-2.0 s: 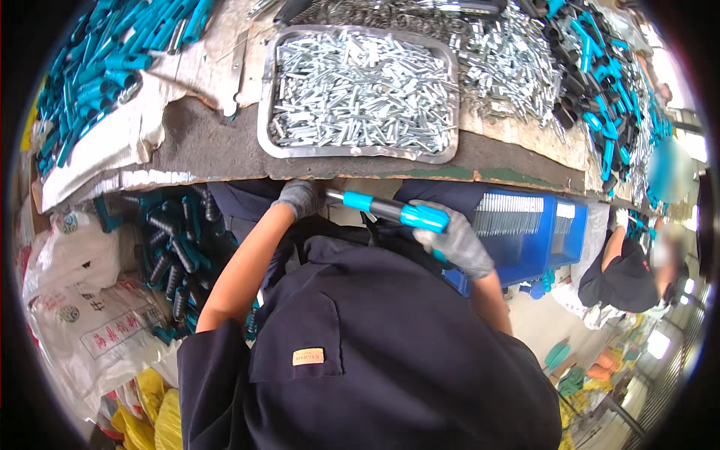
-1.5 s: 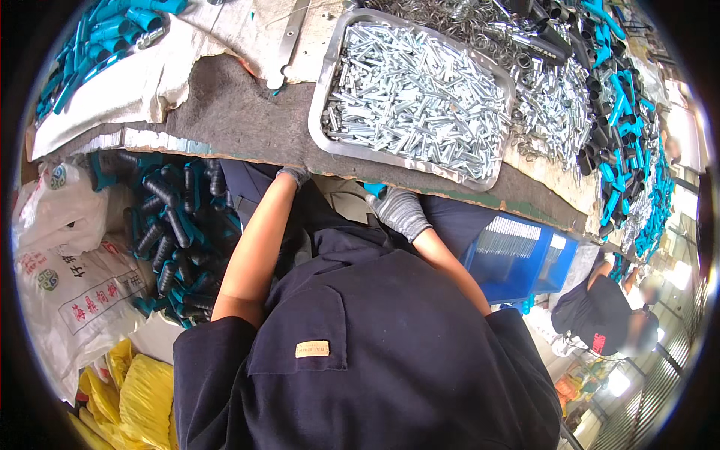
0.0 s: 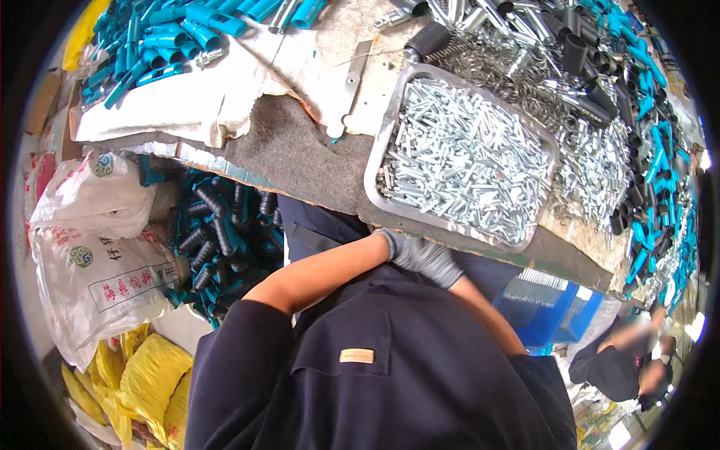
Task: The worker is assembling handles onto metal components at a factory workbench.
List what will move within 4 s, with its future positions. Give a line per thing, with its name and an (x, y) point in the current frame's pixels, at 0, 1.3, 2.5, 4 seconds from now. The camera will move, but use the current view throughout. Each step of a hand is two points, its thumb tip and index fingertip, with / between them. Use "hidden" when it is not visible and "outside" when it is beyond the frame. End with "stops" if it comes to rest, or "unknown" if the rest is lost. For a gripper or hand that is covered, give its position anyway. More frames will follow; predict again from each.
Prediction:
left hand: (423, 263)/(421, 242) (422, 249)/(414, 232) (421, 297)/(429, 271) outside
right hand: (404, 238)/(411, 219) (386, 228)/(383, 211) (419, 254)/(417, 235) (546, 246)/(519, 236)

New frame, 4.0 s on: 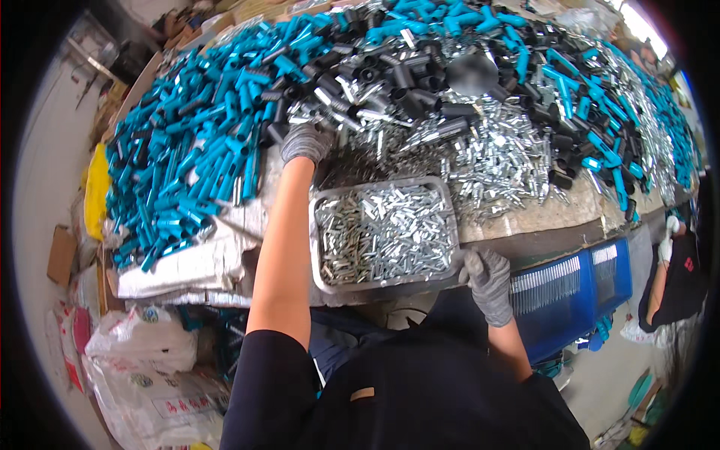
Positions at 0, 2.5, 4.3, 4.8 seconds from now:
short silver metal cylinder: hidden (372, 234) (419, 293) hidden
small silver metal insert: hidden (471, 181) (442, 285) hidden
left hand: (327, 128)/(311, 130) (373, 251)/(372, 245) (429, 310)/(428, 268) (381, 249)/(377, 245)
right hand: (468, 256)/(456, 262) (465, 187)/(470, 176) (441, 299)/(437, 279) (545, 282)/(545, 284)

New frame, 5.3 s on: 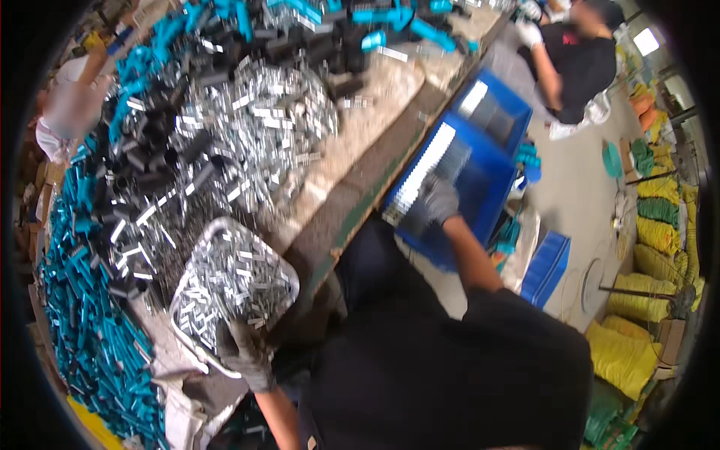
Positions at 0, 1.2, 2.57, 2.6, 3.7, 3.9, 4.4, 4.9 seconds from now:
short silver metal cylinder: hidden (225, 311) (251, 331) (251, 332) hidden hidden hidden hidden
long steel tube: hidden hidden (230, 294) (230, 305) (224, 330) (230, 332) (237, 318) (234, 329)
slotted teal plastic housing: hidden hidden (137, 332) (137, 332) (137, 332) (137, 332) (149, 332) (248, 237)
left hand: (242, 322)/(241, 330) (234, 316)/(242, 315) (252, 355)/(253, 344) (253, 353)/(254, 343) (226, 344)/(225, 338) (231, 332)/(228, 328) (241, 325)/(237, 318) (239, 342)/(229, 331)
right hand: (424, 188)/(425, 187) (448, 148)/(448, 148) (227, 285)/(232, 287) (227, 298)/(232, 300) (207, 289)/(213, 291) (159, 248)/(168, 230) (145, 326)/(137, 329) (238, 215)/(239, 198)

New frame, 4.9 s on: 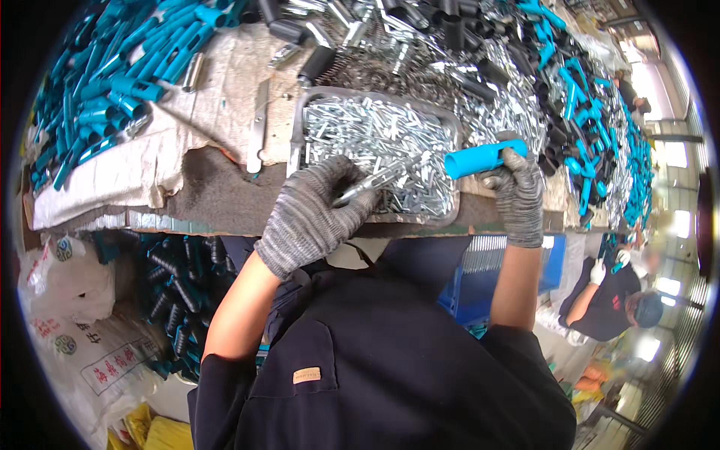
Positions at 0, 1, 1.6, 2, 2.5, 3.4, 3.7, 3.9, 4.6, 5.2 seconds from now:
long steel tube: (375, 181) (411, 218) (363, 155) hidden hidden (409, 202) (429, 238) (422, 244) (432, 242) (428, 256)
slotted teal plastic housing: (485, 159) (412, 215) (364, 159) (375, 158) (383, 163) (474, 171) (452, 168) (433, 173) (446, 172) (427, 184)
left hand: (368, 196)/(352, 173) (402, 233)/(391, 212) (354, 185)/(341, 160) (367, 183)/(349, 152) (372, 189)/(358, 151) (383, 183)/(369, 173) (320, 152)/(322, 134) (321, 145)/(319, 131) (360, 149)/(349, 140) (427, 181)/(411, 176)
right hand: (508, 148)/(498, 135) (428, 206)/(414, 197) (405, 179)/(408, 165) (404, 174)/(405, 168) (398, 174)/(400, 166) (497, 172)/(457, 150) (480, 167)/(435, 148) (458, 170)/(409, 154) (462, 169)/(423, 154) (442, 190)/(404, 157)

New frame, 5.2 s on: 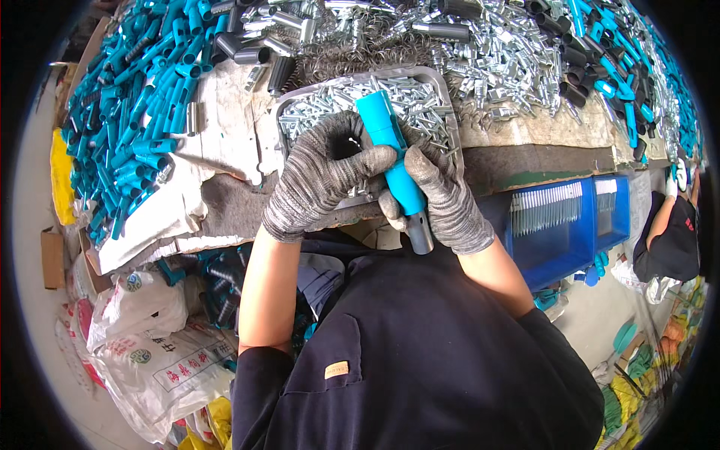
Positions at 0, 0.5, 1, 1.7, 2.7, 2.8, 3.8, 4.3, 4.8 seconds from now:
long steel tube: (417, 229) (427, 223) (434, 226) (444, 227) (455, 164) (473, 157) hidden hidden hidden
slotted teal plastic housing: (390, 153) (400, 146) (408, 146) (407, 143) (498, 84) (509, 85) (393, 156) (431, 120) (436, 145)
black plastic grip sleeve: (280, 74) (280, 74) (280, 74) (280, 74) (280, 74) (280, 74) (360, 110) (439, 127) (433, 128)
left hand: (390, 150)/(380, 149) (323, 151)/(321, 135) (320, 136)/(307, 129) (396, 162)/(386, 153) (382, 121)/(368, 104) (353, 75)/(337, 75) (352, 113)/(342, 59) (424, 106)/(390, 99) (267, 34)/(273, 26)
right hand: (409, 155)/(378, 131) (415, 133)/(387, 144) (427, 134)/(387, 138) (435, 126)/(387, 148) (524, 86)/(467, 75) (531, 88)/(476, 76) (418, 186)/(405, 181) (440, 146)/(435, 100) (434, 134)/(419, 136)

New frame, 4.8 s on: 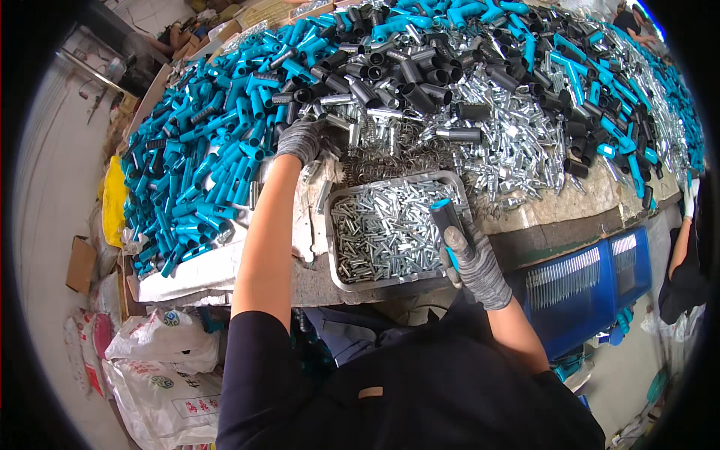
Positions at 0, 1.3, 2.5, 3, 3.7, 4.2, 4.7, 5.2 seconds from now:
slotted teal plastic housing: (450, 236) (445, 247) (439, 241) (437, 242) (439, 264) (437, 290) (441, 259) (455, 301)
black plastic grip sleeve: (448, 223) (443, 242) (438, 238) (437, 241) (438, 261) (429, 269) (428, 247) (440, 283)
teal and black T-handle: hidden hidden (241, 89) (272, 87) (381, 171) (408, 194) (381, 188) (382, 255)
left hand: (314, 130)/(319, 123) (423, 211)/(415, 204) (264, 101)/(263, 80) (280, 93)/(269, 85) (370, 157)/(363, 123) (426, 196)/(396, 147) (399, 187)/(367, 154) (331, 203)/(407, 181)
right hand: (447, 229)/(438, 229) (439, 254)/(437, 239) (435, 246)/(432, 240) (429, 255)/(427, 219) (429, 277)/(437, 228) (430, 286)/(430, 264) (420, 266)/(435, 235) (453, 292)/(425, 292)

